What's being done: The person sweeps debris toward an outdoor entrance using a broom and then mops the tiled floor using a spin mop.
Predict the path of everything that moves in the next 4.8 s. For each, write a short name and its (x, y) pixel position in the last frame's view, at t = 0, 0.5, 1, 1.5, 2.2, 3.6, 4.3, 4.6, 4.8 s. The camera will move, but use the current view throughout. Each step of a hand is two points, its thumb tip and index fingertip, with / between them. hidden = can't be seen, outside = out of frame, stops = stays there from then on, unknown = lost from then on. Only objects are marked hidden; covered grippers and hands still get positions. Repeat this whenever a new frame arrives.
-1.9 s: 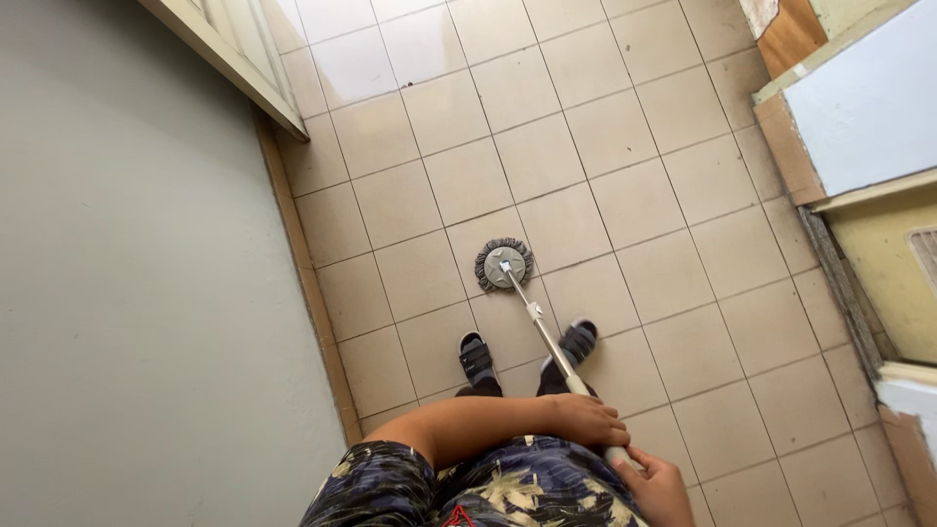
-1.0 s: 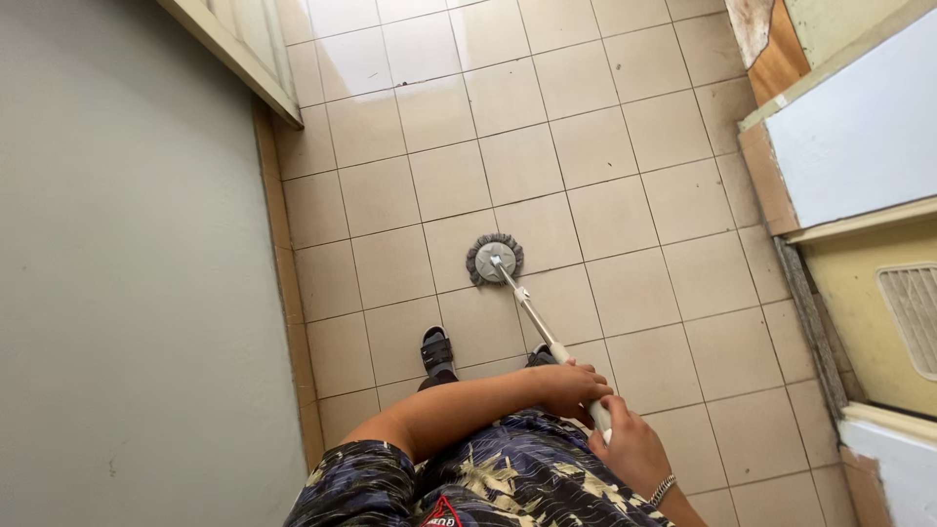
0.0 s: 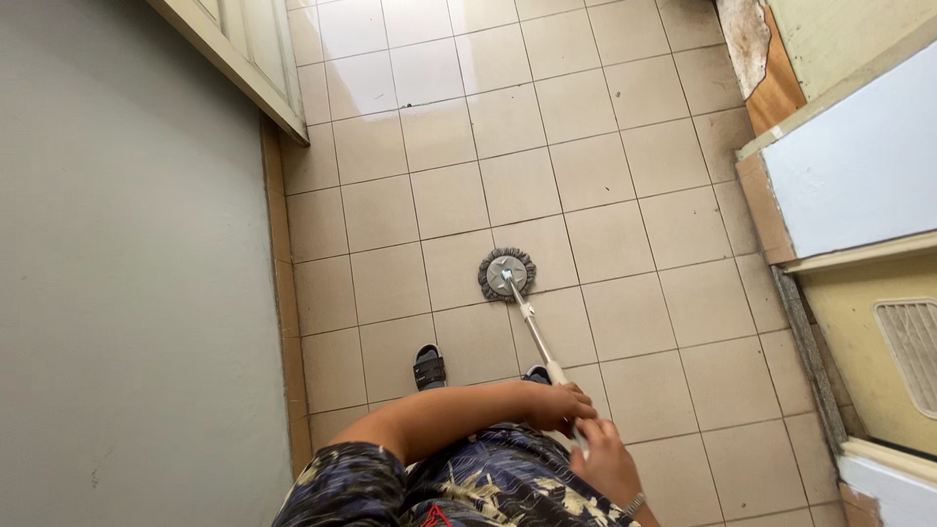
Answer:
spin mop with round gray head: (527, 310) (513, 238) (540, 272) (570, 275) (570, 223) (592, 248) (663, 274) (659, 225) (636, 181)
left hand: (571, 440)/(593, 427) (550, 352)/(566, 331) (566, 386)/(590, 371) (612, 404)/(635, 386) (571, 334)/(599, 307) (619, 381)/(644, 370) (734, 415)/(752, 396) (703, 339)/(719, 327) (630, 296)/(666, 269)
right hand: (574, 450)/(580, 429) (552, 359)/(553, 336) (573, 397)/(578, 373) (624, 423)/(629, 398) (586, 344)/(593, 318) (630, 387)/(638, 367) (738, 423)/(740, 400) (725, 350)/(720, 329) (677, 302)/(674, 285)

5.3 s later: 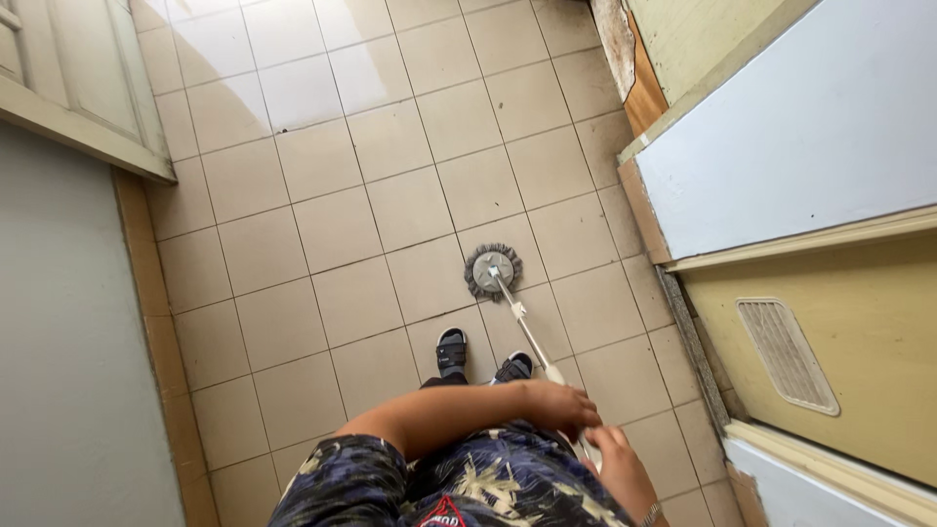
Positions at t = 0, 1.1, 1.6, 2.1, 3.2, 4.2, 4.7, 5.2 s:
spin mop with round gray head: (518, 310) (517, 258) (551, 229) (573, 221) (581, 165) (636, 173) (649, 264) (581, 206)
left hand: (576, 443)/(597, 432) (548, 381)/(573, 377) (593, 359)/(612, 348) (609, 326)/(628, 310) (586, 276)/(612, 261) (644, 281)/(666, 269) (732, 382)/(732, 358) (632, 316)/(639, 288)
right hand: (582, 456)/(588, 432) (556, 399)/(564, 379) (612, 374)/(615, 356) (627, 343)/(627, 325) (608, 291)/(609, 274) (670, 294)/(680, 263) (748, 398)/(738, 359) (660, 331)/(650, 302)

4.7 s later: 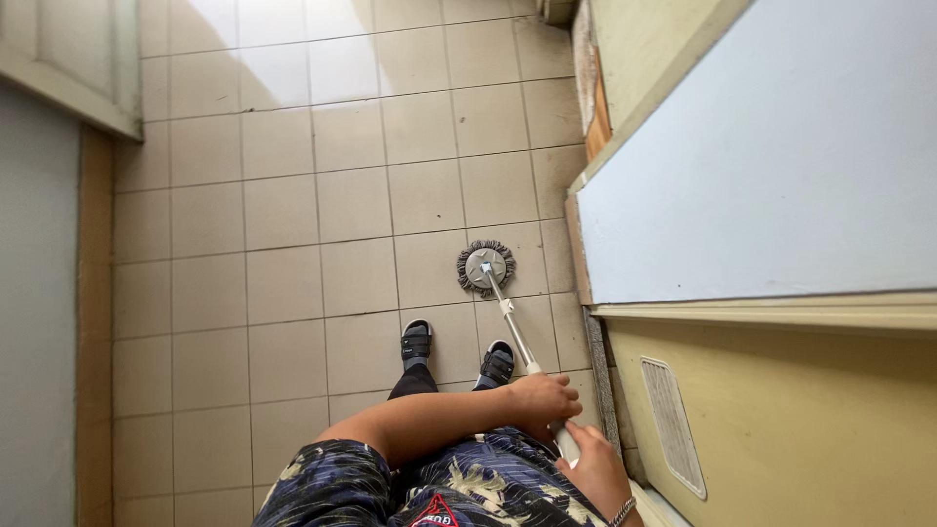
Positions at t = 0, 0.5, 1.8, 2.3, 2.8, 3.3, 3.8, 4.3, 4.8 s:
spin mop with round gray head: (507, 307) (464, 238) (282, 379) (239, 347) (184, 361) (143, 437) (77, 396) (156, 384) (79, 328)
left hand: (551, 444)/(563, 419) (497, 357)/(510, 330) (381, 436)/(375, 415) (359, 386)/(343, 374) (321, 394)/(279, 354) (253, 471)/(238, 449) (217, 427)/(197, 394) (261, 446)/(264, 417) (192, 383)/(180, 360)
right hand: (557, 463)/(567, 421) (511, 377)/(511, 346) (394, 453)/(386, 411) (355, 402)/(344, 384) (299, 398)/(285, 376) (246, 476)/(255, 455) (187, 443)/(184, 420) (251, 457)/(257, 415) (185, 393)/(188, 379)

